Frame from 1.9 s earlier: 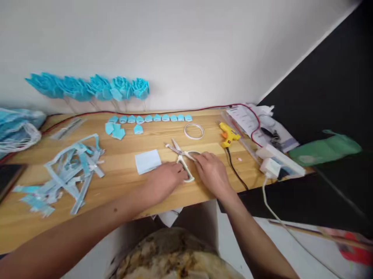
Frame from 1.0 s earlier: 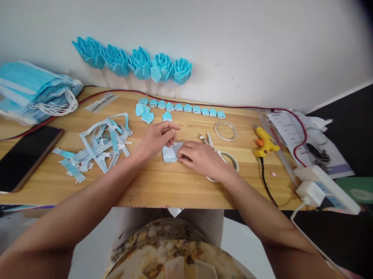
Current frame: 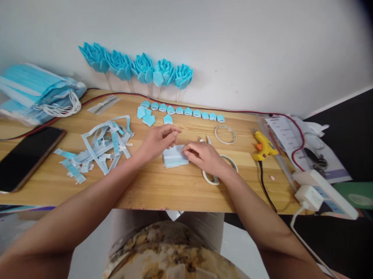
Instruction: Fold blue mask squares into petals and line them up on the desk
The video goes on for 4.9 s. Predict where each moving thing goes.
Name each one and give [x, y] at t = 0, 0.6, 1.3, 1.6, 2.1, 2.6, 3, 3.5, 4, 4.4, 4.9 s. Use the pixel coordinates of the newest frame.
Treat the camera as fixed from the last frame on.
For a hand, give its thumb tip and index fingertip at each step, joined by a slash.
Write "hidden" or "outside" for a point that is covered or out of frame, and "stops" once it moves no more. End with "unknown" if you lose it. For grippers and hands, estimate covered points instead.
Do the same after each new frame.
blue mask square (folded into petal): [175, 155] [171, 158] [172, 156] [171, 157] [192, 137] [187, 142] [209, 124] [212, 124] [183, 136] [182, 131] [183, 132]
flat pale blue mask square: [175, 164] [175, 164] [175, 164] [175, 164] [175, 164] [175, 164] [179, 159] [185, 149] stops
left hand: [178, 134]/[181, 134] [177, 135]/[180, 135] [173, 126]/[175, 133] [173, 127]/[176, 132] [173, 125]/[176, 123] [186, 140]/[177, 146] [188, 161]/[186, 156] [187, 155]/[189, 153] [184, 136]/[188, 131] [180, 131]/[184, 125] [183, 133]/[187, 127]
right hand: [186, 153]/[184, 156] [179, 159]/[178, 162] [180, 154]/[180, 157] [179, 158]/[181, 162] [195, 138]/[196, 145] [202, 132]/[192, 143] [215, 126]/[215, 127] [217, 124]/[217, 125] [194, 145]/[187, 137] [199, 140]/[194, 134] [194, 139]/[193, 140]

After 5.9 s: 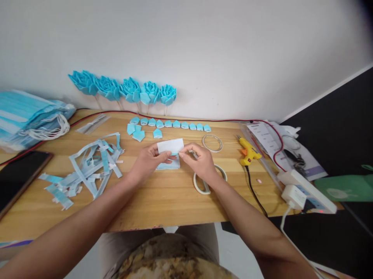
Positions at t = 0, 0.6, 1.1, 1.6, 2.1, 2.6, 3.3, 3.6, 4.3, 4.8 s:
left hand: [176, 153]/[173, 148] [173, 155]/[173, 144] [177, 155]/[177, 160] [174, 151]/[174, 159] [173, 150]/[172, 159] [168, 146]/[167, 155] [169, 147]/[169, 154] [173, 151]/[172, 158] [175, 152]/[174, 161] [171, 148]/[170, 157]
right hand: [181, 153]/[181, 155] [178, 156]/[175, 144] [179, 155]/[175, 148] [181, 151]/[176, 149] [182, 151]/[174, 149] [177, 158]/[174, 146] [187, 153]/[178, 140] [181, 157]/[174, 161] [187, 147]/[181, 138] [187, 156]/[178, 144]

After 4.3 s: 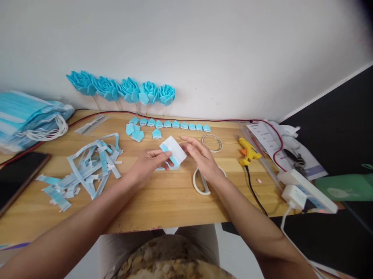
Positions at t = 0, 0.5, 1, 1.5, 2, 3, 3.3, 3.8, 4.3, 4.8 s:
blue mask square (folded into petal): [173, 151] [170, 147] [170, 147] [171, 148] [173, 149] [178, 152] [177, 161] [180, 158] [177, 164] [176, 162]
left hand: [174, 152]/[173, 161] [170, 149]/[169, 157] [172, 151]/[170, 161] [174, 154]/[174, 163] [176, 155]/[173, 164] [175, 154]/[170, 165] [177, 160]/[174, 168] [176, 159]/[173, 168] [176, 159]/[174, 167] [176, 156]/[173, 164]
right hand: [186, 148]/[180, 139] [186, 156]/[177, 145] [178, 157]/[177, 158] [180, 154]/[181, 152] [179, 155]/[179, 142] [177, 158]/[174, 149] [179, 155]/[179, 154] [177, 159]/[175, 145] [179, 157]/[177, 156] [185, 156]/[175, 156]

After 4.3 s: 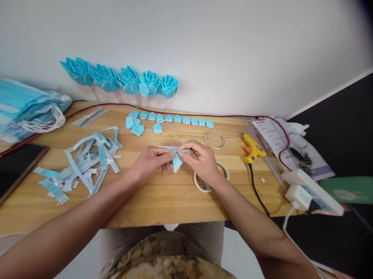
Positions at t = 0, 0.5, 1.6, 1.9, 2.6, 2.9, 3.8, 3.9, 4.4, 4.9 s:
blue mask square (folded into petal): [178, 160] [177, 158] [177, 151] [180, 149] [177, 147] [176, 146] [179, 149] stops
left hand: [177, 155]/[174, 163] [177, 151]/[174, 160] [173, 148]/[169, 160] [176, 152]/[173, 160] [175, 151]/[172, 160] [175, 151]/[172, 160] [176, 152]/[173, 162] [176, 151]/[173, 159] [175, 151]/[172, 159] [174, 146]/[172, 158]
right hand: [180, 152]/[178, 152] [187, 152]/[176, 152] [178, 152]/[177, 158] [180, 149]/[184, 156] [186, 144]/[183, 145] [180, 150]/[181, 150] [179, 151]/[182, 155] [179, 150]/[182, 154] [179, 151]/[179, 152] [181, 149]/[184, 153]

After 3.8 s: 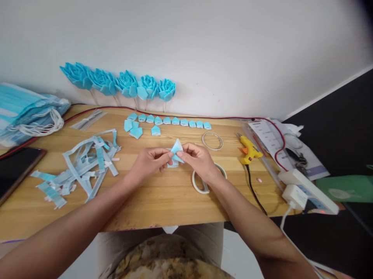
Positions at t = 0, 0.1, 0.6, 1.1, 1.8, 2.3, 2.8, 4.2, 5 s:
left hand: [174, 154]/[171, 164] [174, 153]/[171, 161] [173, 153]/[170, 161] [172, 148]/[170, 160] [172, 149]/[170, 159] [173, 151]/[169, 157] [175, 153]/[169, 162] [172, 148]/[166, 159] [174, 154]/[168, 163]
right hand: [177, 153]/[180, 157] [177, 152]/[180, 156] [177, 153]/[177, 153] [179, 151]/[182, 155] [178, 151]/[183, 157] [177, 152]/[182, 158] [176, 154]/[181, 159] [182, 148]/[178, 143] [176, 153]/[179, 157]

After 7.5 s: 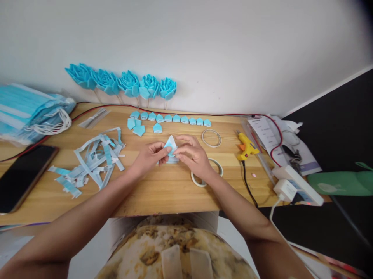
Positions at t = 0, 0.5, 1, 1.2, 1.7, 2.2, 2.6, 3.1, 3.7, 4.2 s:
blue mask square (folded into petal): [171, 146] [172, 148] [170, 146] [171, 146] [172, 148] [173, 149] [175, 150] [174, 150] [174, 153] [175, 156]
left hand: [174, 149]/[168, 157] [174, 151]/[168, 159] [172, 147]/[168, 152] [174, 148]/[169, 154] [174, 150]/[168, 158] [176, 152]/[169, 160] [176, 152]/[170, 161] [176, 153]/[169, 160] [176, 155]/[169, 162] [177, 157]/[171, 164]
right hand: [177, 154]/[173, 155] [176, 153]/[178, 154] [176, 157]/[173, 146] [177, 156]/[173, 153] [176, 154]/[175, 155] [176, 154]/[174, 143] [176, 153]/[179, 154] [179, 149]/[179, 153] [177, 152]/[176, 151] [178, 152]/[176, 153]

